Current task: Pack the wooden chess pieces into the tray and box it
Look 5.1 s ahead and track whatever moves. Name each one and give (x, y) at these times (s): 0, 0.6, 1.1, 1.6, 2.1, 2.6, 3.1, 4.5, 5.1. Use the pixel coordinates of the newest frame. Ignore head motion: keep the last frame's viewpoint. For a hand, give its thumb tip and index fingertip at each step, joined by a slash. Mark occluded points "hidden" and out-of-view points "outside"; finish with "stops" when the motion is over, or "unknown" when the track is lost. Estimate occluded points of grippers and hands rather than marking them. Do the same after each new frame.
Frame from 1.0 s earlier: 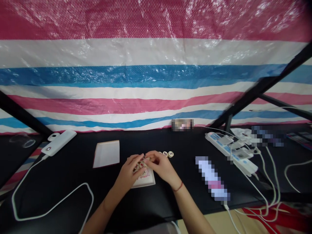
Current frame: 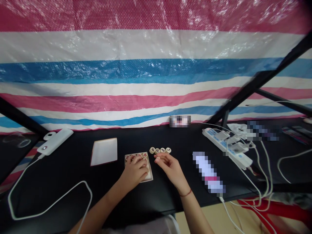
square chess piece tray: (139, 167) (138, 168) (139, 161) stops
round wooden chess piece, black character: (152, 150) (152, 150) (151, 150) (148, 150) (142, 154) (146, 157) (145, 159) stops
round wooden chess piece, black character: (157, 151) (157, 151) (157, 151) (157, 151) (157, 151) (157, 151) (157, 151) (156, 151) (143, 159)
round wooden chess piece, black character: hidden hidden hidden hidden (125, 165) (131, 174) (129, 168) (128, 169) hidden
left hand: (147, 171)/(148, 173) (137, 183)/(140, 163) (137, 175)/(138, 158) (137, 170)/(136, 155) (126, 168)/(129, 163) (132, 175)/(133, 173) (128, 174)/(132, 173) (128, 173)/(130, 166) (136, 171)/(137, 159)
right hand: (156, 159)/(156, 156) (148, 172)/(145, 170) (154, 152)/(149, 147) (147, 153)/(145, 150) (139, 158)/(140, 153) (144, 160)/(145, 155) (142, 164)/(143, 159) (155, 154)/(152, 147) (143, 161)/(143, 156)

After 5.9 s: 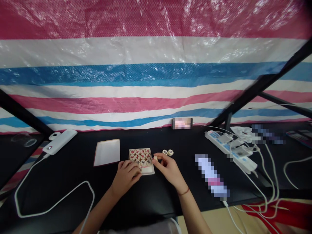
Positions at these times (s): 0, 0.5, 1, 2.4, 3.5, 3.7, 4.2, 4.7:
round wooden chess piece, black character: (156, 158) (143, 170) (138, 171) (138, 164) hidden hidden hidden hidden
round wooden chess piece, black character: (165, 152) (165, 152) (165, 152) (157, 157) (145, 170) (144, 169) (143, 169) (144, 162)
round wooden chess piece, black character: (171, 152) (171, 152) (171, 152) (171, 152) (171, 152) (171, 152) (164, 155) (159, 157)
left hand: (140, 173)/(140, 174) (138, 175)/(139, 166) (137, 174)/(139, 165) (138, 165)/(140, 163) (142, 173)/(145, 166) (142, 173)/(146, 168) (144, 170)/(146, 160) (144, 165)/(148, 162)
right hand: (153, 160)/(153, 156) (140, 174)/(143, 169) (141, 174)/(139, 174) (154, 157)/(154, 156) (145, 173)/(144, 172) (155, 162)/(154, 160) (162, 156)/(161, 152) (156, 159)/(157, 155)

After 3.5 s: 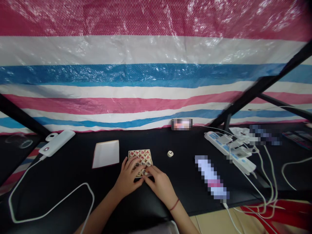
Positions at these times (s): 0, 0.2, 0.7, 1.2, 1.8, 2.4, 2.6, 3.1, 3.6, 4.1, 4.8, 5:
yellow chess box lid with white inside: (106, 154) (106, 154) (106, 154) (106, 154) (106, 154) (106, 154) (106, 154) (106, 154) (114, 146) (138, 157) (141, 162) (141, 162)
round wooden chess piece, black character: (145, 172) (144, 171) (143, 171) (144, 164) (144, 167) (145, 170) stops
round wooden chess piece, black character: (170, 154) (170, 154) (164, 157) (159, 159) (163, 163) (153, 169) (152, 170) (151, 169) hidden hidden hidden hidden
left hand: (141, 176)/(145, 168) (141, 175)/(146, 170) (143, 172)/(146, 162) (144, 167)/(148, 164) (151, 171)/(151, 172) (143, 173)/(147, 167) (140, 175)/(144, 168) (138, 172)/(141, 165) (114, 161)/(114, 158) (129, 164)/(126, 157) (131, 172)/(131, 169) (130, 172)/(130, 168)
right hand: (145, 176)/(144, 174) (155, 164)/(154, 162) (162, 158)/(161, 153) (157, 161)/(157, 157) (160, 163)/(160, 160) (151, 172)/(150, 167) (151, 172)/(149, 169) (152, 172)/(149, 167) (149, 167)/(147, 166) (149, 157)/(148, 153) (153, 167)/(152, 160) (152, 167)/(151, 160)

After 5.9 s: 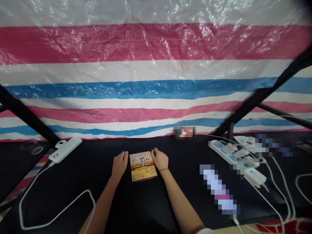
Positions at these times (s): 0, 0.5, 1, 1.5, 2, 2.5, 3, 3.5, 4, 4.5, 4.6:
yellow chess box lid with white inside: (143, 166) (143, 166) (143, 166) (143, 167) (135, 164) (119, 168) (115, 171) stops
round wooden chess piece, red character: hidden hidden hidden hidden hidden hidden hidden (148, 157) (150, 158) (158, 149) (158, 151)
left hand: (126, 153)/(126, 159) (129, 155)/(129, 160) (131, 158)/(129, 161) (133, 159)/(133, 159) (128, 158)/(129, 156) (122, 162)/(126, 158) (131, 169)/(131, 161) (132, 158)/(132, 157) (135, 159)/(135, 160) (130, 155)/(131, 156) (131, 158)/(132, 159)
right hand: (152, 151)/(153, 155) (152, 152)/(153, 156) (152, 151)/(151, 153) (153, 153)/(150, 155) (140, 151)/(138, 145) (131, 150)/(127, 147) (150, 155)/(147, 157) (151, 156)/(146, 156) (149, 159)/(146, 152) (158, 150)/(157, 149) (159, 151)/(157, 151)

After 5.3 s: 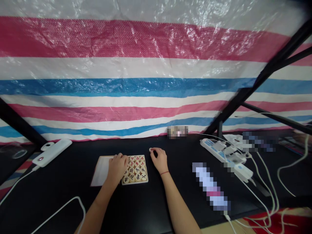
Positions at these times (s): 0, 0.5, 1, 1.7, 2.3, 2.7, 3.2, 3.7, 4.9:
left hand: (127, 159)/(127, 162) (125, 161)/(127, 162) (123, 160)/(126, 162) (123, 162)/(128, 160) (125, 161)/(125, 164) (124, 161)/(125, 164) (137, 172)/(136, 157) (135, 188)/(136, 159) (130, 158)/(128, 162)
right hand: (153, 152)/(151, 151) (154, 151)/(152, 151) (148, 153)/(144, 153) (142, 156)/(139, 158) (144, 156)/(141, 157) (143, 156)/(140, 156) (148, 151)/(147, 150) (151, 151)/(151, 149) (142, 154)/(141, 154)

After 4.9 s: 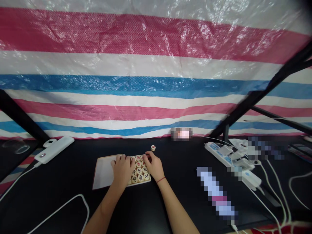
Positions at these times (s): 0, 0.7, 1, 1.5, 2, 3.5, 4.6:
round wooden chess piece, red character: (145, 157) (153, 148) (158, 148) stops
left hand: (133, 158)/(130, 162) (134, 156)/(133, 153) (133, 156)/(133, 150) (135, 162)/(138, 155) stops
right hand: (145, 155)/(144, 154) (152, 151)/(152, 146) (159, 149)/(159, 146) (137, 162)/(136, 158) (160, 149)/(159, 147) (142, 159)/(140, 152) (152, 153)/(151, 150)

